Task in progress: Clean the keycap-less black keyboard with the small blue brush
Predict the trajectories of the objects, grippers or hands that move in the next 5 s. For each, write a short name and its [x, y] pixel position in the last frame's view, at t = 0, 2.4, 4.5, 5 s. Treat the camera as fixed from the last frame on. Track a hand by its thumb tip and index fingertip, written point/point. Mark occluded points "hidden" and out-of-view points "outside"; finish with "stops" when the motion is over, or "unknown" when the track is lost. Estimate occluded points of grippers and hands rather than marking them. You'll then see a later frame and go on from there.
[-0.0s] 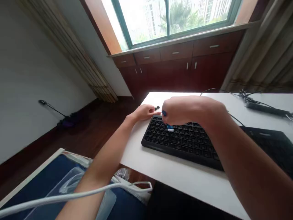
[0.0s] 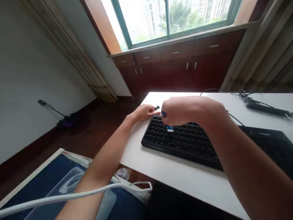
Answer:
small blue brush with white bristles: [168, 125] [165, 130] [170, 130] [170, 135]
right hand: [170, 121]/[173, 123] [167, 127]/[171, 125] [172, 125]/[173, 126] [173, 132]/[175, 131]

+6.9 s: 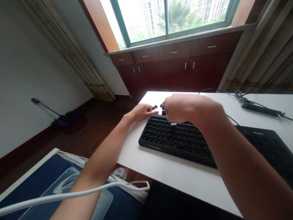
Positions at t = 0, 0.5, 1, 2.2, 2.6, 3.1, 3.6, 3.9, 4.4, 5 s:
small blue brush with white bristles: hidden [171, 123] [170, 119] [174, 120] [174, 119] [174, 120] [174, 125] [169, 120] [186, 131] [187, 128]

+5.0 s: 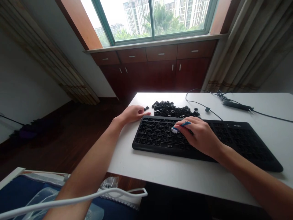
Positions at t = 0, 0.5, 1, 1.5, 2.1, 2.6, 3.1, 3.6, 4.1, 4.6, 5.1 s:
small blue brush with white bristles: [181, 126] [185, 122] [186, 120] [187, 115] [186, 121] [181, 125] [181, 126] [179, 128] [183, 126] [183, 122] [187, 119]
right hand: [179, 128]/[175, 129] [182, 124]/[176, 122] [183, 121]/[176, 120] [186, 116]/[181, 116] [183, 122]/[182, 126] [180, 126]/[178, 130] [179, 126]/[175, 129] [177, 129]/[173, 132] [181, 126]/[177, 132] [181, 123]/[178, 121] [192, 112]/[186, 118]

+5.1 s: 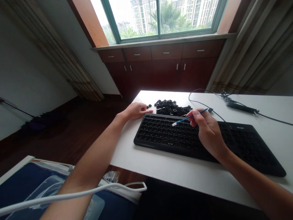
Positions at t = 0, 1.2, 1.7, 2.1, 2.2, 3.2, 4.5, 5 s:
small blue brush with white bristles: [189, 118] [181, 121] [183, 117] [179, 123] [183, 118] [191, 110] [192, 113] [191, 115]
right hand: [195, 111]/[188, 117] [183, 120]/[177, 120] [184, 120]/[178, 116] [182, 119]/[176, 121] [184, 119]/[178, 117] [193, 110]/[190, 109] [193, 111]/[187, 106] [193, 111]/[187, 108]

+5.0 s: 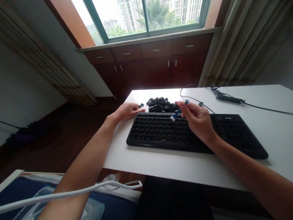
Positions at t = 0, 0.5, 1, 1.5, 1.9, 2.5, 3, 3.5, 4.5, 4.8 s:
small blue brush with white bristles: [179, 111] [179, 112] [178, 112] [179, 111] [176, 115] [176, 116] [176, 115] [176, 113] [176, 117] [176, 113]
right hand: [180, 106]/[175, 104] [177, 108]/[177, 114] [177, 109]/[174, 111] [176, 110]/[174, 111] [173, 114]/[174, 120] [172, 115]/[178, 123] [173, 112]/[179, 122] [176, 110]/[172, 114] [175, 111]/[172, 115] [176, 112]/[170, 112]

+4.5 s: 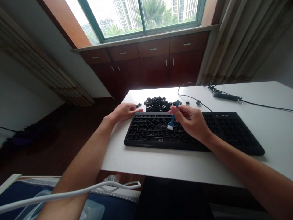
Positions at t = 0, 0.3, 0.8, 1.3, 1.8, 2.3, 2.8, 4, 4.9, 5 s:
small blue brush with white bristles: [174, 116] [173, 113] [174, 115] [174, 112] [175, 112] [176, 112] [174, 114] [172, 113] [175, 109] [175, 111]

